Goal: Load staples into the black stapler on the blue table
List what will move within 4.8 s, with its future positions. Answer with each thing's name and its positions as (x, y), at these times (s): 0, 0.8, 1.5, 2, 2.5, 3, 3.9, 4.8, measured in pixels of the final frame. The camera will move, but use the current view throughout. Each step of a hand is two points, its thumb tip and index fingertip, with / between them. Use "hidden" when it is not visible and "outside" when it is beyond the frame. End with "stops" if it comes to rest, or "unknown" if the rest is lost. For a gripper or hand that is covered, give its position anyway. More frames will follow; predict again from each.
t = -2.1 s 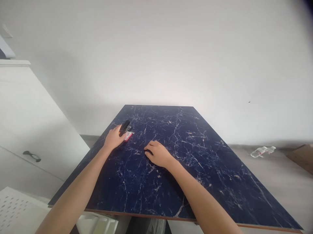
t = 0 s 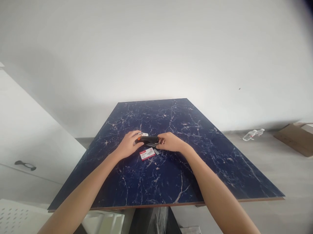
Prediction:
black stapler with orange button: (149, 140) (144, 136) stops
strip of metal staples: (156, 151) (156, 151) (155, 137) (160, 134) (154, 139) stops
left hand: (143, 142)/(144, 136) (138, 138)/(138, 133) (138, 138)/(138, 134) stops
right hand: (158, 146)/(158, 144) (156, 153)/(155, 151) (158, 139)/(156, 138) (160, 131)/(158, 130) (156, 139)/(157, 139) stops

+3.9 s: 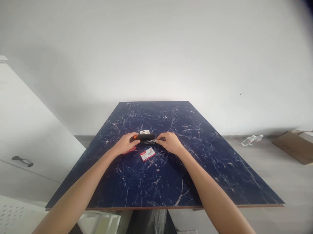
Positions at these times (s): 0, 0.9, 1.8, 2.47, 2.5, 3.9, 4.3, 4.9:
black stapler with orange button: (145, 138) (145, 138) (145, 138) (146, 139) (146, 140) (143, 139) (143, 139) (158, 141)
left hand: (140, 140)/(141, 136) (140, 140)/(141, 136) (139, 143)/(140, 137) (140, 144)/(141, 137) (140, 144)/(141, 137) (140, 144)/(140, 139) (140, 143)/(141, 137) (155, 165)/(159, 154)
right hand: (157, 140)/(157, 141) (158, 141)/(157, 142) (167, 139)/(165, 140) (165, 139)/(164, 138) (165, 139)/(163, 139) (158, 142)/(159, 146) (156, 142)/(157, 147) (158, 134)/(158, 131)

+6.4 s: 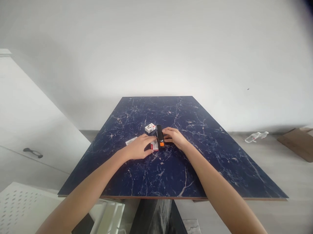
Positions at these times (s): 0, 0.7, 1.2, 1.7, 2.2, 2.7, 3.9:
black stapler with orange button: (160, 136) (160, 135) (159, 136) (160, 136) (160, 136) (161, 136) (189, 121)
red and white staple box: (131, 141) (138, 144) (153, 142) (155, 142) (155, 142) (155, 143) hidden
left hand: (155, 150)/(159, 138) (137, 152)/(145, 136) (154, 151)/(157, 134) (154, 143)/(156, 130) (150, 134)/(154, 133) (154, 153)/(154, 131) unknown
right hand: (162, 131)/(161, 132) (162, 131)/(161, 133) (162, 131)/(160, 132) (162, 131)/(161, 132) (162, 131)/(161, 132) (163, 130)/(162, 135) (187, 125)/(191, 123)

